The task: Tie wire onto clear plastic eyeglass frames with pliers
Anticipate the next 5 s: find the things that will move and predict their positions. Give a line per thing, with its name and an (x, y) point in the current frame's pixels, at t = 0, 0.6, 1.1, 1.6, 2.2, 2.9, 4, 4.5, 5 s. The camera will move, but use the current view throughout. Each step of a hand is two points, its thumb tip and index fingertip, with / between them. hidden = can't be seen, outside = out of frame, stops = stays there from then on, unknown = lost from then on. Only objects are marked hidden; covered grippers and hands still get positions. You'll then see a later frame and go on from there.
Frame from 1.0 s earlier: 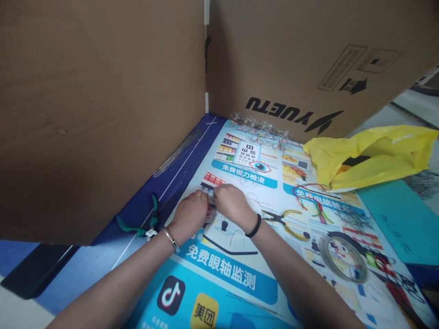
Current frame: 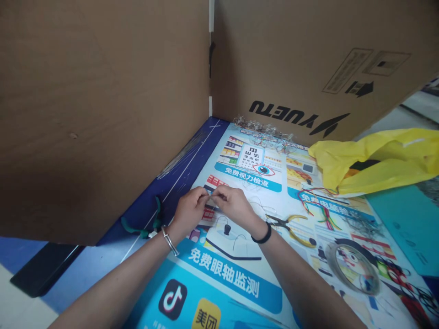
thin thread-like strand: (210, 196) (213, 195) (221, 209) (233, 251) (236, 248) (239, 246) (244, 250) (219, 213) (216, 205)
left hand: (206, 196)/(209, 201) (209, 199)/(211, 203) (204, 198)/(208, 199) (207, 202)/(211, 203) (208, 202)/(212, 203) (210, 206)/(214, 207) (233, 254)/(234, 258) (209, 219)/(216, 221) (212, 203)/(216, 204)
right hand: (215, 198)/(213, 202) (218, 196)/(217, 201) (238, 223)/(240, 228) outside/(259, 328) (274, 324)/(269, 323) (280, 312)/(272, 318) (253, 255)/(251, 263) (229, 217)/(224, 223) (222, 205)/(218, 207)

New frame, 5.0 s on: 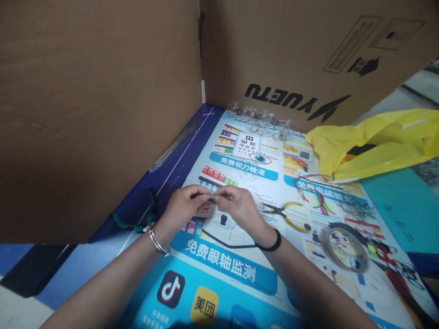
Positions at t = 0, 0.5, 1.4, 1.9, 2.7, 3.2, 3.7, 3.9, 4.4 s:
thin thread-like strand: (211, 196) (211, 195) (231, 214) (240, 232) (254, 260) (260, 263) (250, 247) (244, 236) (215, 183)
left hand: (207, 195)/(211, 195) (208, 196)/(209, 197) (195, 187)/(198, 189) (201, 193)/(203, 193) (242, 257)/(240, 257) (245, 266)/(247, 268) (242, 253)/(243, 255) (235, 244)/(237, 243) (206, 189)/(208, 194)
right hand: (218, 197)/(213, 199) (217, 195)/(214, 196) (271, 244)/(268, 246) (291, 291)/(281, 284) (280, 270)/(273, 275) (279, 272)/(274, 281) (263, 251)/(259, 261) (256, 241)/(250, 246) (223, 188)/(220, 192)

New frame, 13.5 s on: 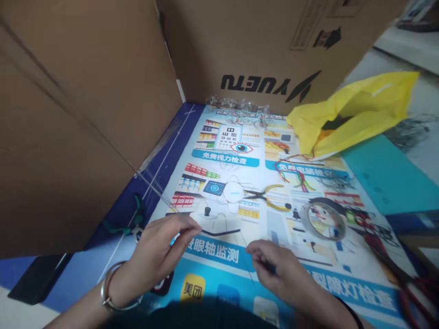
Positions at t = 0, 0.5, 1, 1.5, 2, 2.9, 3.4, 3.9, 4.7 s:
red-handled scissors: (402, 281) (402, 281) (402, 281) (402, 281) (402, 281) (402, 281) (412, 287) outside (308, 298)
bunch of straight silver wires: (168, 206) (275, 216) (264, 210) (262, 212) (269, 216) (245, 209) (261, 248) (260, 256) (255, 286)
left hand: (194, 231)/(199, 230) (272, 227)/(272, 230) (254, 231)/(255, 235) (254, 235)/(256, 239) (257, 236)/(265, 239) (254, 238)/(254, 248) (268, 264)/(261, 268) (267, 266)/(260, 268) (271, 283)/(264, 285)
right hand: (259, 263)/(249, 257) (272, 242)/(270, 244) (266, 241)/(263, 242) (260, 241)/(258, 245) (261, 240)/(263, 250) (326, 261)/(315, 255) (421, 306)/(413, 282) (436, 323)/(438, 299) (296, 314)/(285, 291)

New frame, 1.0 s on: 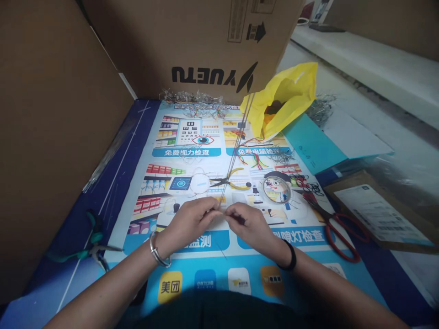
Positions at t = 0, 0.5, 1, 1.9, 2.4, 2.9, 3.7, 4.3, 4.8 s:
red-handled scissors: (329, 220) (329, 220) (329, 220) (329, 220) (330, 220) (357, 238) (258, 251) (258, 250) (256, 247)
bunch of straight silver wires: (224, 192) (222, 194) (228, 196) (204, 194) (221, 225) (222, 232) (219, 258) (221, 263) (220, 262)
left hand: (217, 212)/(218, 215) (217, 215)/(219, 218) (219, 216)/(226, 216) (214, 218)/(216, 227) (227, 236)/(224, 242) (227, 239)/(223, 242) (231, 251)/(228, 255) stops
right hand: (230, 218)/(227, 219) (224, 219)/(222, 223) (225, 219)/(227, 227) (274, 219)/(267, 217) (335, 230)/(331, 216) (340, 238)/(342, 222) (250, 267)/(245, 254) (249, 265)/(247, 263) (252, 264)/(245, 261)

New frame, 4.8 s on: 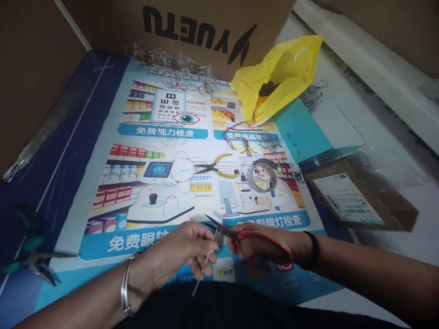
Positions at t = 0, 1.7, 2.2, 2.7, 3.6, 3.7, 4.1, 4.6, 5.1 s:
red-handled scissors: (246, 239) hidden (295, 256) (295, 256) (295, 256) (295, 256) (295, 256) (295, 256) hidden
bunch of straight silver wires: (207, 259) (194, 235) (170, 219) (161, 216) (144, 215) (136, 212) (57, 199) (25, 199) (9, 198)
long cut lengths of silver wire: hidden hidden (217, 157) (201, 147) (239, 184) (240, 193) (235, 197) (224, 197) (176, 168)
left hand: (221, 246)/(216, 251) (198, 215)/(199, 225) (170, 214)/(174, 220) (162, 208)/(167, 214) (146, 207)/(147, 205) (132, 203)/(133, 201) (56, 193)/(60, 190) (19, 190)/(24, 187) (5, 189)/(11, 187)

